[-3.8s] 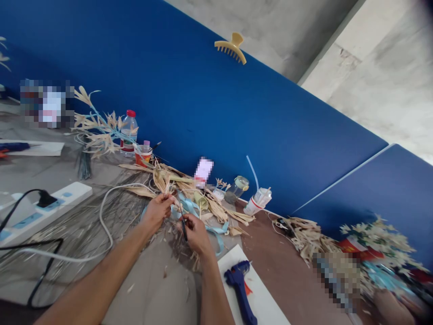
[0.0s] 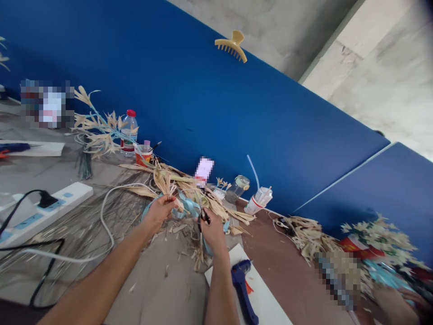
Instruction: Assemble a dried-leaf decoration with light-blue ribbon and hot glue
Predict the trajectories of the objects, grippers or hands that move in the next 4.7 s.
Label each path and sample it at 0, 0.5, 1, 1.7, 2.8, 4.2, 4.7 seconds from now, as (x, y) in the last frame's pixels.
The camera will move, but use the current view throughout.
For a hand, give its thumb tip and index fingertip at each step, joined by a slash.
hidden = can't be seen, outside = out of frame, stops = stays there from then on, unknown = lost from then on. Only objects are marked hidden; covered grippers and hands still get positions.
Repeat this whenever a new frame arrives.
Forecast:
small dried leaf piece: (177, 201) (185, 209) (186, 211) (188, 216) (190, 217) (192, 212) (189, 212)
left hand: (181, 202)/(177, 201) (187, 208)/(183, 208) (188, 211)/(184, 210) (189, 215)/(187, 215) (189, 217)/(187, 219) (192, 212)/(186, 214) (189, 214)/(185, 217)
right hand: (199, 218)/(200, 209) (203, 223)/(210, 210) (202, 220)/(209, 208) (200, 210)/(195, 210) (191, 217)/(189, 221) (197, 209)/(196, 212) (191, 214)/(189, 215)

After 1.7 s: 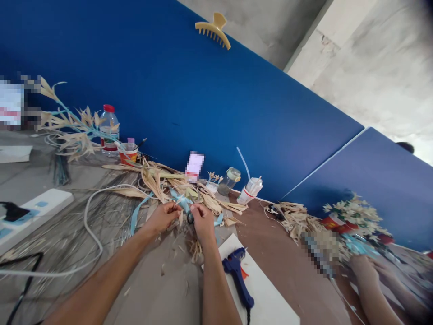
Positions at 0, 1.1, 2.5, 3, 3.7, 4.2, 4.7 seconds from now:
small dried leaf piece: (181, 214) (183, 214) (185, 209) (182, 209) (176, 203) (195, 209) (187, 209)
left hand: (182, 212)/(180, 212) (183, 214)/(180, 216) (185, 209)/(179, 211) (182, 212)/(178, 214) (175, 199)/(179, 204) (177, 202)/(182, 205) (186, 212)/(186, 216)
right hand: (193, 206)/(188, 207) (185, 214)/(182, 219) (190, 205)/(189, 209) (184, 211)/(182, 213) (206, 204)/(208, 205) (199, 206)/(201, 207) (191, 210)/(192, 211)

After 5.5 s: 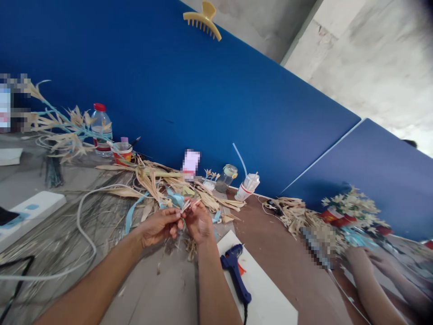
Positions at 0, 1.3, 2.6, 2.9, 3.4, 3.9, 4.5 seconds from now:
left hand: (183, 215)/(184, 217) (183, 214)/(182, 215) (180, 209)/(175, 210) (181, 208)/(177, 211) (180, 207)/(176, 211) (180, 209)/(176, 212) (179, 208)/(175, 204)
right hand: (193, 206)/(193, 207) (190, 212)/(190, 213) (183, 207)/(183, 209) (185, 205)/(184, 212) (186, 206)/(185, 213) (183, 206)/(182, 214) (182, 206)/(181, 213)

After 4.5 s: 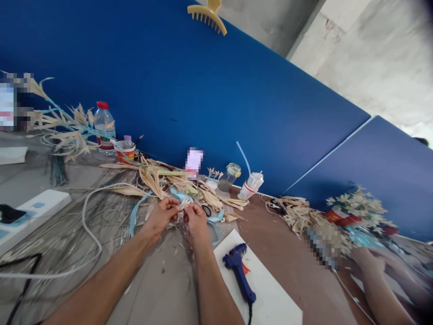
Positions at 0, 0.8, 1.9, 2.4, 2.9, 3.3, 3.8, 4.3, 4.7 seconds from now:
small dried leaf piece: (183, 206) (179, 201) stops
blue hot glue gun: (237, 265) (237, 265) (236, 261) (257, 250) (203, 223) (193, 222) stops
right hand: (186, 205)/(185, 212) (196, 199)/(193, 202) (240, 274)/(238, 265) (254, 251)/(254, 253) (198, 230)/(197, 228) (187, 230)/(187, 226) stops

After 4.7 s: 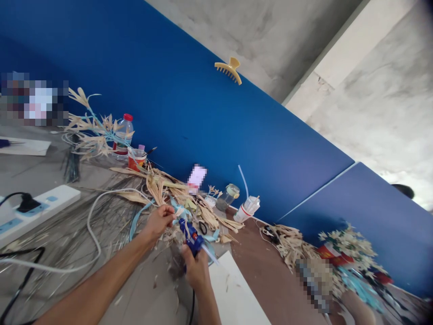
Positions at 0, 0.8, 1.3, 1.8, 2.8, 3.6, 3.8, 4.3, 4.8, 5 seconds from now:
blue hot glue gun: (191, 239) (192, 239) (194, 239) (197, 239) (231, 286) stops
right hand: (185, 244)/(183, 242) (186, 243)/(183, 241) (187, 243)/(184, 240) (189, 243)/(187, 239) (237, 275)/(235, 266) (181, 219)/(180, 222) stops

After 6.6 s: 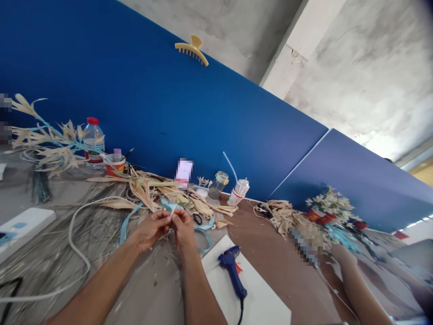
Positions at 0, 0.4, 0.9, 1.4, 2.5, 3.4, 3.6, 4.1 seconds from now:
small dried leaf piece: (173, 212) (171, 214) (171, 216) (176, 216) (175, 214) (175, 219) (175, 218) (173, 222)
right hand: (173, 215)/(175, 213) (174, 215)/(172, 217) (172, 217)/(169, 221) unknown

